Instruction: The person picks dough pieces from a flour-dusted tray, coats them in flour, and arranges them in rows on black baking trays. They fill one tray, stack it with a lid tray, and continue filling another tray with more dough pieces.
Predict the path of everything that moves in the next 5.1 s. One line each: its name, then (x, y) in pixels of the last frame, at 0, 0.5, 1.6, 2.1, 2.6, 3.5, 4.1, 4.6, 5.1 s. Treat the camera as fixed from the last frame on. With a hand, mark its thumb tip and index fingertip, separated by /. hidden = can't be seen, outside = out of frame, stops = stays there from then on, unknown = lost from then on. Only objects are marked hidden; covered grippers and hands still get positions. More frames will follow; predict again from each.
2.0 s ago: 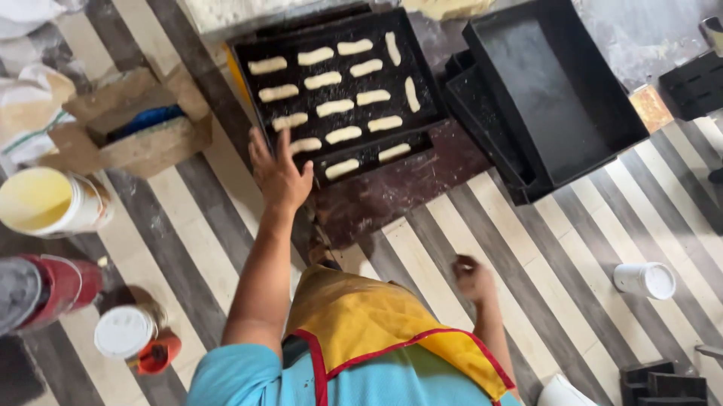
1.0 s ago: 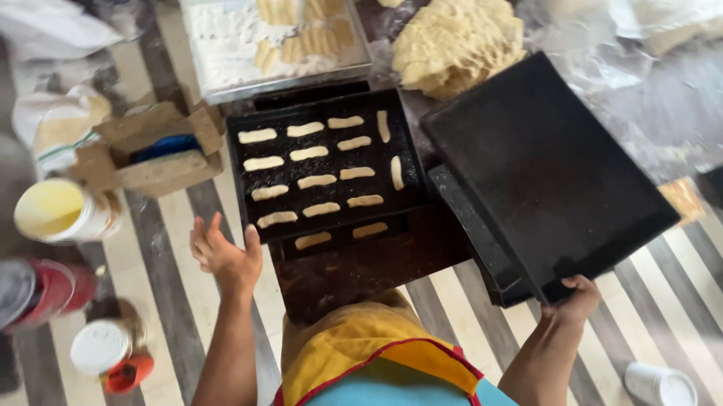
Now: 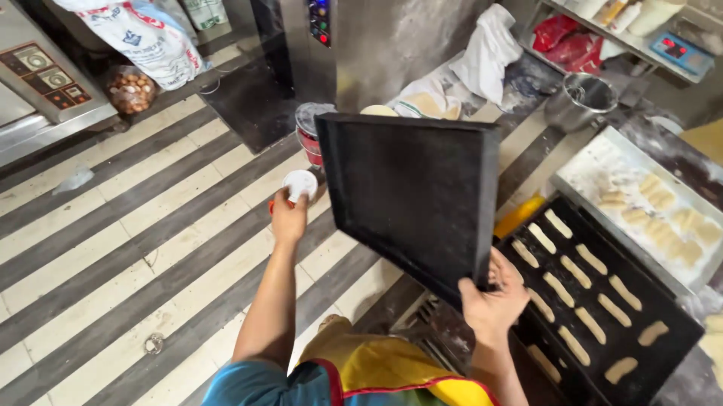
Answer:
black baking tray: (409, 203) (414, 249) (434, 261) (511, 238) stops
dough strip: hidden hidden hidden hidden hidden hidden hidden (528, 127) (537, 107)
dough strip: hidden hidden hidden hidden hidden (541, 136) (541, 136) (546, 153) (552, 147)
left hand: (305, 192)/(289, 185) (304, 224)/(323, 220) (341, 239)/(363, 222) (355, 258)/(372, 252) (356, 185)/(363, 181) (477, 125)/(479, 128) (542, 132)/(548, 132) (526, 127)/(532, 129) (534, 104)/(541, 111)
right hand: (469, 274)/(488, 244) (515, 314)/(512, 299) (423, 356)/(435, 357) unknown

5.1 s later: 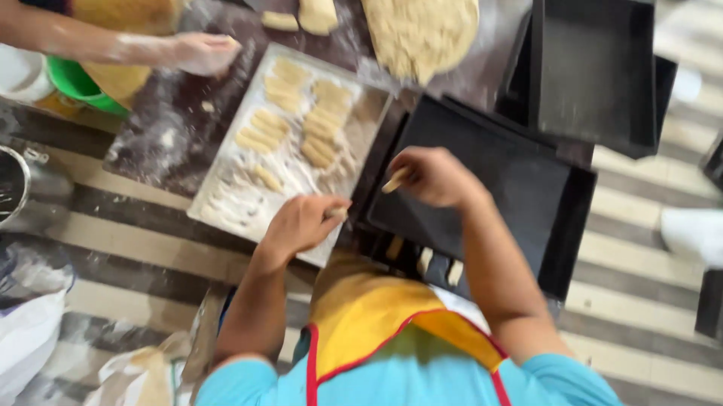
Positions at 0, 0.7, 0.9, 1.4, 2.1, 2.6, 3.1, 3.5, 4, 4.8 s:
dough strip: (337, 212) (414, 212) (416, 215) (391, 218) stops
dough strip: (395, 180) (452, 222) (444, 223) (451, 231) (448, 235) (439, 252) stops
dough strip: (267, 178) (267, 178) (267, 178) (267, 178) (267, 178) (267, 178) (267, 178) (250, 178) (315, 188) (504, 270)
dough strip: hidden (269, 189) (269, 189) (269, 189) (269, 189) (243, 189) (233, 201) (227, 229) (275, 207) (421, 196)
left hand: (342, 218)/(345, 205) (406, 214)/(420, 199) (410, 222)/(422, 212) (445, 230)/(454, 218) (347, 158)/(356, 161) (225, 186)/(228, 178) (239, 197)/(233, 197) (220, 228)/(216, 220) (286, 214)/(284, 195) (491, 273)/(503, 259)
right hand: (405, 185)/(393, 173) (479, 236)/(477, 213) (461, 231)/(458, 208) (472, 239)/(472, 224) (472, 241)/(473, 218) (435, 217)/(426, 210) (270, 198)/(262, 187) (250, 187)/(243, 186) (314, 198)/(307, 179) (537, 280)/(539, 263)

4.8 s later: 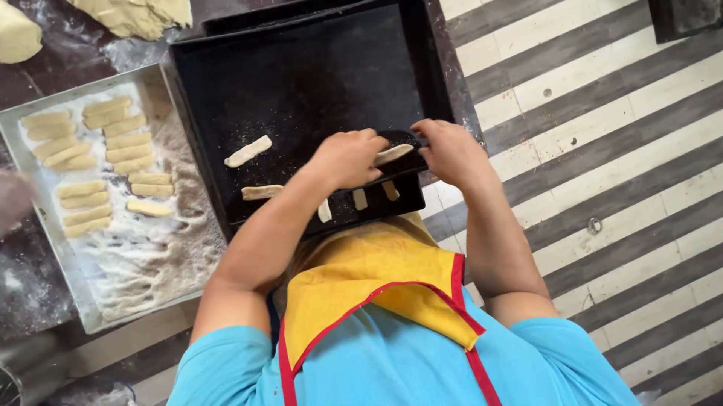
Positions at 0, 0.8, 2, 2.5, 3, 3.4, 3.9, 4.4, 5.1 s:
dough strip: (249, 151) (238, 149) (239, 148) (269, 160) (276, 173) (258, 157) hidden hidden (212, 134)
dough strip: (150, 208) (150, 208) (150, 208) (150, 208) (150, 208) (150, 208) (150, 208) (138, 208) (200, 109)
dough strip: (151, 191) (151, 191) (151, 191) (151, 191) (151, 191) (151, 191) (151, 191) (157, 143) (167, 45)
left hand: (375, 170)/(382, 146) (238, 170)/(234, 141) (236, 163)/(239, 149) unknown
right hand: (424, 144)/(418, 123) (282, 162)/(265, 135) (264, 174)/(248, 165) (284, 198)/(270, 191) (292, 202)/(279, 195) (294, 168)/(273, 165) (155, 196)/(143, 187) (145, 198)/(138, 194) (157, 52)/(142, 46)

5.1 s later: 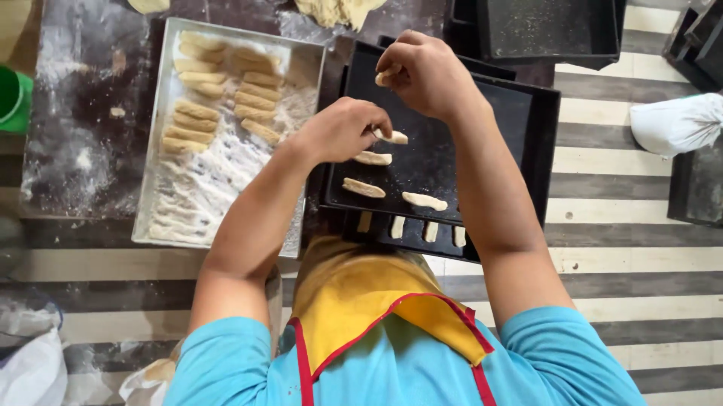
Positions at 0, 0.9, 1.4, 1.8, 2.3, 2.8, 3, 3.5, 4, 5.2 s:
dough strip: (391, 135) (372, 126) (372, 126) (375, 119) (383, 119) (349, 137) stops
dough strip: (387, 76) (388, 85) (386, 82) (368, 92) stops
dough strip: (261, 131) (261, 131) (261, 131) (261, 131) (261, 131) (261, 131) (253, 132) (222, 158) hidden (408, 190)
dough strip: (254, 114) (254, 114) (254, 114) (254, 114) (254, 114) (254, 114) (254, 114) (243, 119) (231, 124) (403, 155)
left hand: (367, 135)/(382, 130) (376, 106)/(374, 89) (364, 71)/(369, 73) (354, 125)/(362, 107) (357, 123)/(359, 112) (324, 118)/(334, 118) (261, 137)/(263, 135) (220, 155)/(221, 157) (253, 238)/(257, 223) (391, 155)/(392, 144)
right hand: (389, 81)/(383, 73) (390, 95)/(397, 70) (400, 94)/(404, 74) (395, 134)/(397, 108) (392, 132)/(394, 114) (390, 120)/(388, 112) (333, 134)/(313, 126) (230, 137)/(200, 138) (234, 136)/(231, 127) (415, 159)/(409, 145)

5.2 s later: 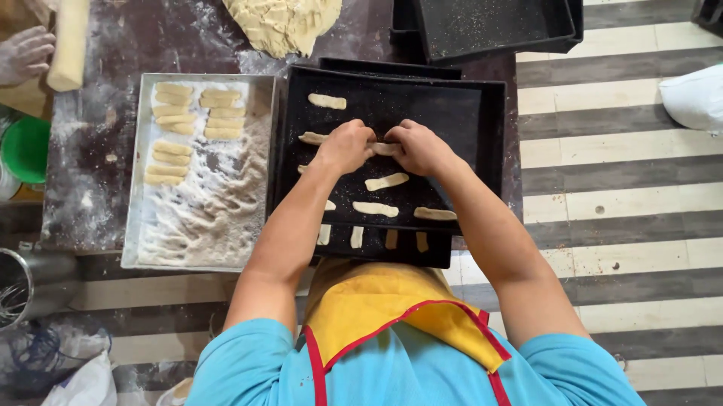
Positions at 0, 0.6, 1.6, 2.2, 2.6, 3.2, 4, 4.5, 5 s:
dough strip: (385, 149) (389, 147) (400, 157) stops
dough strip: (163, 180) (163, 180) (163, 180) (163, 180) (178, 185) (178, 185) (376, 119) (398, 115) (416, 112)
dough strip: (224, 133) (224, 133) (224, 133) (224, 133) (215, 137) (222, 146) (386, 84) (468, 173) (485, 183)
left hand: (373, 151)/(373, 140) (373, 150)/(377, 138) (364, 171)/(371, 166) (239, 203)/(234, 201) (163, 182)/(161, 188) (167, 186)/(162, 184) (353, 117)/(362, 109) (416, 134)/(425, 115) (463, 189)/(477, 175)
right hand: (396, 150)/(388, 138) (398, 154)/(401, 142) (407, 184)/(410, 166) (323, 156)/(328, 151) (219, 156)/(218, 145) (218, 144)/(215, 141) (397, 87)/(387, 70) (474, 169)/(486, 151) (498, 190)/(496, 174)

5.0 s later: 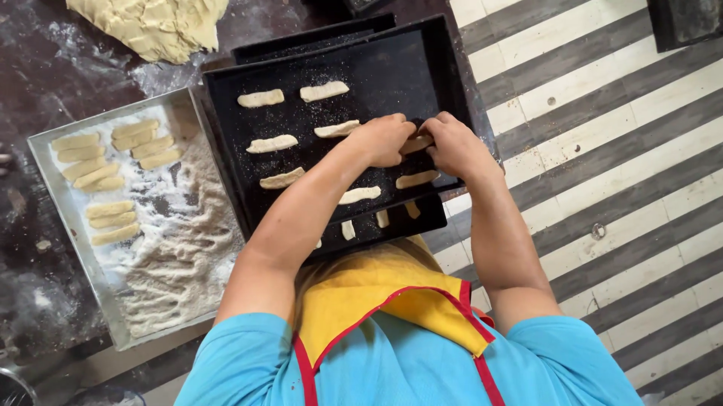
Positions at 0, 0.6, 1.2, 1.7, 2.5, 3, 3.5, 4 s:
dough strip: (324, 90) (332, 97) (318, 96) (303, 104) (288, 133) (288, 133) (288, 133) hidden
dough strip: (416, 143) (386, 174) stops
dough strip: (115, 235) (115, 235) (115, 235) (115, 235) (133, 242) (122, 276) (126, 285) (227, 182)
dough strip: (159, 158) (159, 158) (159, 158) (159, 158) (159, 158) (150, 168) (160, 171) (245, 96)
left hand: (398, 155)/(408, 135) (319, 107)/(313, 86) (301, 105)/(300, 91) (229, 152)/(229, 140) (111, 250)/(111, 253) (98, 282)/(96, 276) (124, 289)/(120, 276) (234, 192)/(230, 167)
right hand: (432, 145)/(425, 129) (399, 126)/(395, 113) (337, 102)/(333, 84) (333, 99)/(321, 85) (145, 209)/(130, 207) (143, 188)/(136, 189) (171, 204)/(166, 202) (229, 99)/(221, 85)

